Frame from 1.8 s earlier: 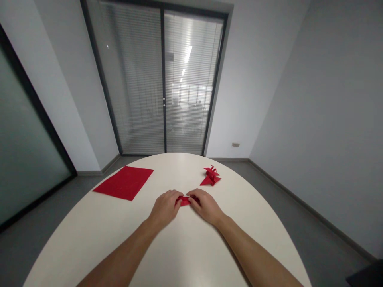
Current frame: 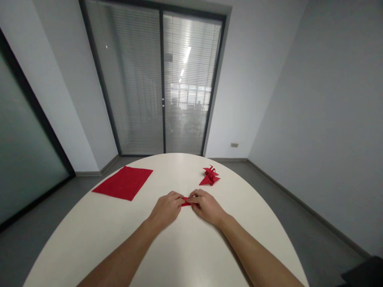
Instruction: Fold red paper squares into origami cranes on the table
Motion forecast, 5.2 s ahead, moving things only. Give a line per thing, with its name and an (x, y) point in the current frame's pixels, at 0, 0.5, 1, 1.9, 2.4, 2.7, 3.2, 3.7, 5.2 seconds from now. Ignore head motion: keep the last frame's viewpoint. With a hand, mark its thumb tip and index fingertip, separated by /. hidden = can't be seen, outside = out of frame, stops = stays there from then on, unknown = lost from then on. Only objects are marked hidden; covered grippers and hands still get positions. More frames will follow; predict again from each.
left hand: (181, 203)/(188, 203) (181, 212)/(185, 197) (173, 203)/(178, 194) (179, 205)/(182, 201) (179, 207)/(184, 204) (181, 210)/(185, 208) (184, 204)/(186, 204) (183, 206)/(188, 200) (186, 194)/(186, 192)
right hand: (193, 203)/(184, 203) (185, 214)/(183, 197) (187, 211)/(187, 196) (190, 208)/(189, 203) (196, 208)/(185, 205) (194, 208)/(187, 205) (192, 203)/(190, 202) (192, 206)/(186, 202) (192, 193)/(189, 193)

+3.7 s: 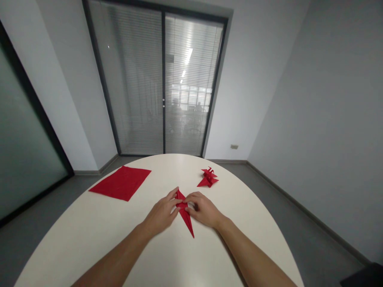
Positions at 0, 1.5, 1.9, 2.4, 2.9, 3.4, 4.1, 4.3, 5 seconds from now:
red folded paper crane: (184, 209) (185, 206) (185, 207) (187, 205) (184, 196) (183, 189) (183, 190) (183, 189) (184, 192)
left hand: (178, 208)/(184, 201) (181, 196)/(182, 194) (180, 197)/(182, 197) (182, 200)/(184, 198) (178, 195)/(177, 196) (182, 197)/(182, 196) (182, 199)/(180, 195) (180, 199)/(179, 195) (180, 196)/(178, 191)
right hand: (187, 208)/(182, 204) (187, 195)/(184, 194) (188, 195)/(184, 197) (186, 199)/(185, 194) (188, 198)/(188, 192) (182, 195)/(183, 193) (184, 197)/(181, 196) (185, 197)/(182, 196) (186, 202)/(186, 192)

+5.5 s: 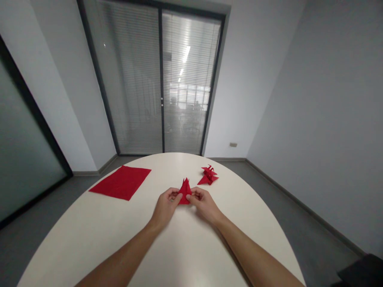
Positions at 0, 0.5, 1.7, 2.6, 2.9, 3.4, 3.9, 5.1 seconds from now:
red folded paper crane: (185, 194) (183, 200) (186, 205) (183, 201) (186, 197) (185, 193) stops

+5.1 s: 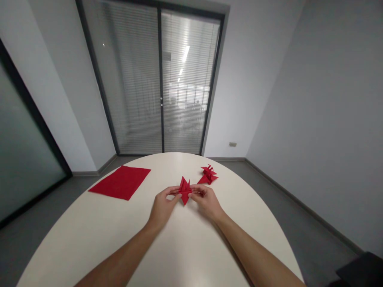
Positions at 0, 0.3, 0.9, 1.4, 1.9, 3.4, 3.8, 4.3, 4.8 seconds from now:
left hand: (181, 194)/(181, 188) (180, 193)/(181, 191) (182, 195)/(182, 195) (181, 194)/(181, 196) (182, 193)/(183, 191) (178, 194)/(182, 192) stops
right hand: (188, 195)/(187, 189) (188, 194)/(188, 192) (187, 195)/(186, 196) (187, 193)/(185, 196) (190, 190)/(187, 193) (196, 189)/(194, 188) (194, 189)/(193, 189) stops

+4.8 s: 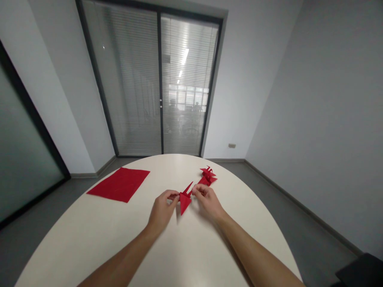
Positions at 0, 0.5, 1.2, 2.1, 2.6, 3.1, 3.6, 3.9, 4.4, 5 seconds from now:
red folded paper crane: (185, 200) (186, 200) (187, 202) (185, 195) (186, 194) (186, 195) (185, 196) (184, 196) (200, 179) (217, 196)
left hand: (179, 196)/(180, 195) (179, 196)/(181, 195) (180, 197)/(183, 196) (179, 195)/(180, 193) (181, 197)/(182, 196) (182, 197)/(182, 200) (180, 195)/(182, 196) (180, 196)/(182, 197) (173, 200)/(175, 200) (174, 209)/(177, 209)
right hand: (192, 189)/(192, 193) (193, 189)/(192, 189) (191, 193)/(189, 192) (195, 188)/(195, 182) (187, 197)/(188, 189) (188, 197)/(189, 192) (188, 196)/(190, 194) (187, 197)/(190, 195) (202, 182)/(209, 178) (219, 196)/(225, 192)

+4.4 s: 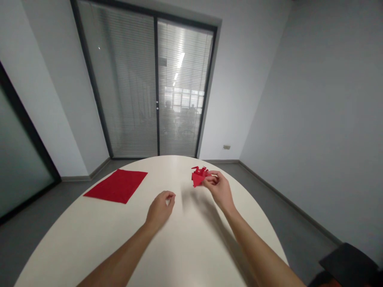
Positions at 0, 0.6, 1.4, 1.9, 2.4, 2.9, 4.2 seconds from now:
red folded paper crane: (199, 176) (214, 191) (211, 190) (209, 189) (209, 188) stops
red paper square: (117, 186) (117, 186) (117, 186) (117, 186) (117, 186) (117, 186) (155, 203)
left hand: (174, 196)/(175, 197) (174, 205)/(178, 205) (174, 205)/(178, 205) (174, 205)/(177, 204) (174, 204)/(177, 205) (174, 204)/(177, 204) (187, 220)/(181, 212)
right hand: (201, 179)/(207, 175) (216, 192)/(221, 189) (214, 193)/(218, 189) (213, 192)/(217, 188) (211, 192)/(215, 188) (211, 191)/(215, 187) (189, 202)/(182, 195)

